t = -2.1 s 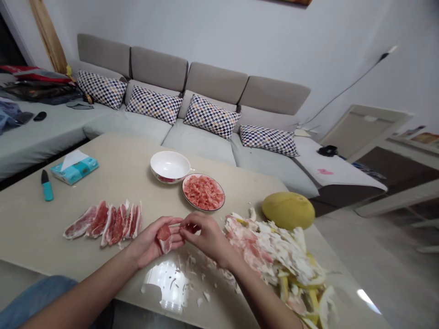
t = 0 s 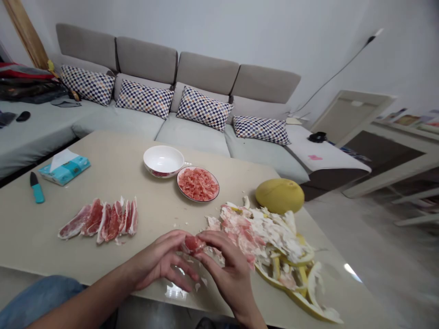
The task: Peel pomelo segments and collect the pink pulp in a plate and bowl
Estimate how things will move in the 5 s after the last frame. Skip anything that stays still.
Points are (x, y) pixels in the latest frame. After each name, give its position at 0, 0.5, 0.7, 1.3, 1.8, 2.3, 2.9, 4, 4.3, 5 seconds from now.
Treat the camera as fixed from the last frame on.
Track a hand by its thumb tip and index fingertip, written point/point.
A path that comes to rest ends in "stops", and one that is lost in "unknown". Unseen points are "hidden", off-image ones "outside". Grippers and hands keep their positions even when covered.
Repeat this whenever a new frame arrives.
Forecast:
small pink pomelo segment piece: (193, 244) (187, 238) (185, 237) (185, 238) (182, 230) (175, 242) (170, 240) (176, 245) stops
left hand: (188, 238)/(196, 243) (187, 239)/(186, 227) (189, 243)/(185, 226) (187, 242)/(186, 228) (182, 235)/(181, 222) (187, 238)/(186, 240) (182, 230)/(180, 236) stops
right hand: (197, 251)/(198, 239) (194, 243)/(193, 235) (193, 244)/(191, 236) (199, 239)/(197, 239) (210, 237)/(208, 237) (190, 239)/(189, 236) (198, 232)/(196, 230) (184, 237)/(180, 233) (187, 232)/(185, 235) (206, 178)/(203, 178)

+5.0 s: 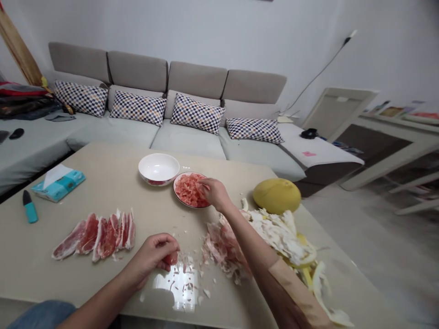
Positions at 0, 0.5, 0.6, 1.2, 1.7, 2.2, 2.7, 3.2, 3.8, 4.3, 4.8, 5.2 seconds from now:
small pink pomelo segment piece: (170, 258) (175, 259) (177, 260) (186, 261) (187, 266) (186, 264) (187, 262) (181, 268) (178, 269) (178, 269) (175, 267) (171, 254)
left hand: (181, 242)/(177, 252) (181, 241)/(182, 255) (178, 238)/(186, 252) (191, 265)/(192, 258) (192, 272)/(193, 262) (191, 267)/(192, 261) (188, 261)/(190, 255) (192, 271)/(188, 264) (188, 260)/(187, 265) (187, 259)/(183, 268) (185, 253)/(182, 262) (177, 239)/(176, 246)
right hand: (202, 185)/(198, 185) (185, 248)/(180, 244) (191, 249)/(188, 252) (189, 272)/(191, 260) (194, 269)/(191, 264) (192, 272)/(192, 262) (203, 263)/(195, 263) (201, 266)/(190, 267) (202, 259)/(189, 260) (188, 264)/(186, 260) (192, 261)/(193, 267) (202, 203)/(200, 204)

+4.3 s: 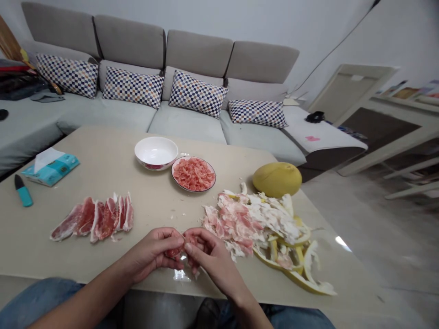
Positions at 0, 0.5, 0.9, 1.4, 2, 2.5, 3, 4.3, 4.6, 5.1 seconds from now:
small pink pomelo segment piece: (176, 249) (172, 247) (169, 235) (164, 225) (172, 237) (172, 236) (169, 236) (167, 243) (166, 248) (164, 244)
left hand: (185, 239)/(181, 248) (183, 234)/(180, 243) (175, 221)/(174, 228) (165, 213)/(168, 216) (174, 222)/(175, 229) (174, 224)/(175, 229) (172, 222)/(173, 228) (173, 225)/(174, 235) (184, 237)/(184, 238) (181, 241)/(185, 246)
right hand: (186, 245)/(183, 240) (190, 242)/(191, 247) (201, 186)/(199, 187) (189, 192)/(186, 194) (176, 229)/(176, 231) (177, 230)/(178, 232) (182, 229)/(178, 228) (192, 233)/(186, 228) (187, 232)/(183, 230) (184, 238)/(182, 235)

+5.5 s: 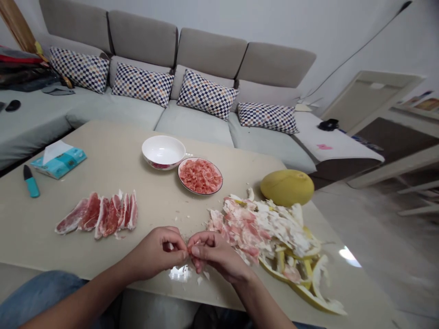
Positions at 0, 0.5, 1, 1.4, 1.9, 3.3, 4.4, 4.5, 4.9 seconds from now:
small pink pomelo segment piece: (169, 249) (168, 263) (168, 260) (166, 257) (167, 255) (166, 245) (175, 244) (175, 244) (171, 247)
left hand: (185, 255)/(187, 262) (182, 257)/(182, 260) (187, 248)/(185, 254) (185, 243)/(184, 249) (182, 239)/(179, 246) (181, 225)/(179, 237) (182, 229)/(188, 228) (183, 229)/(189, 230) (184, 231)/(189, 237)
right hand: (191, 251)/(187, 252) (191, 261)/(190, 257) (198, 248)/(194, 240) (188, 250)/(186, 247) (192, 247)/(194, 251) (192, 233)/(187, 236) (219, 187)/(216, 186) (216, 181)/(212, 178) (201, 174)/(201, 177)

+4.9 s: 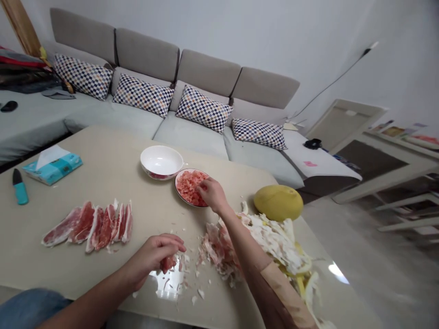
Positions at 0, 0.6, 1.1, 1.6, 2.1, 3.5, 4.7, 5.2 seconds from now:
small pink pomelo segment piece: (167, 262) (189, 193) hidden hidden hidden hidden (179, 229) (169, 216)
left hand: (181, 245)/(185, 252) (202, 189)/(198, 181) (205, 182)/(207, 178) (215, 184)/(215, 185) (209, 179)/(206, 182) (207, 176)/(202, 173) (182, 225)/(179, 214) (168, 209)/(169, 203)
right hand: (198, 186)/(198, 189) (204, 179)/(205, 185) (216, 175)/(217, 182) (219, 178)/(217, 183) (229, 185)/(225, 190) (273, 247)/(268, 246) unknown

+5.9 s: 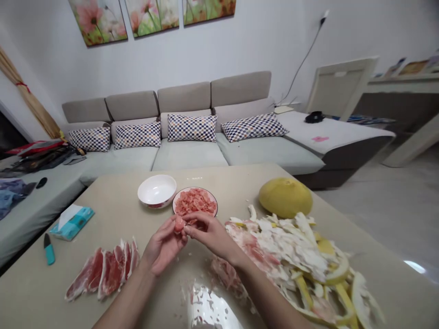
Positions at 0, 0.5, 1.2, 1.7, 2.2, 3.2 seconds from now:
left hand: (177, 223)/(180, 214) (173, 222)/(176, 217) (178, 224)/(179, 221) (176, 221)/(177, 224) (175, 221)/(177, 221) (175, 221)/(180, 220)
right hand: (183, 228)/(180, 221) (186, 224)/(183, 225) (188, 223)/(181, 218) (190, 225)/(188, 229) (198, 206)/(193, 204) (202, 202)/(197, 197)

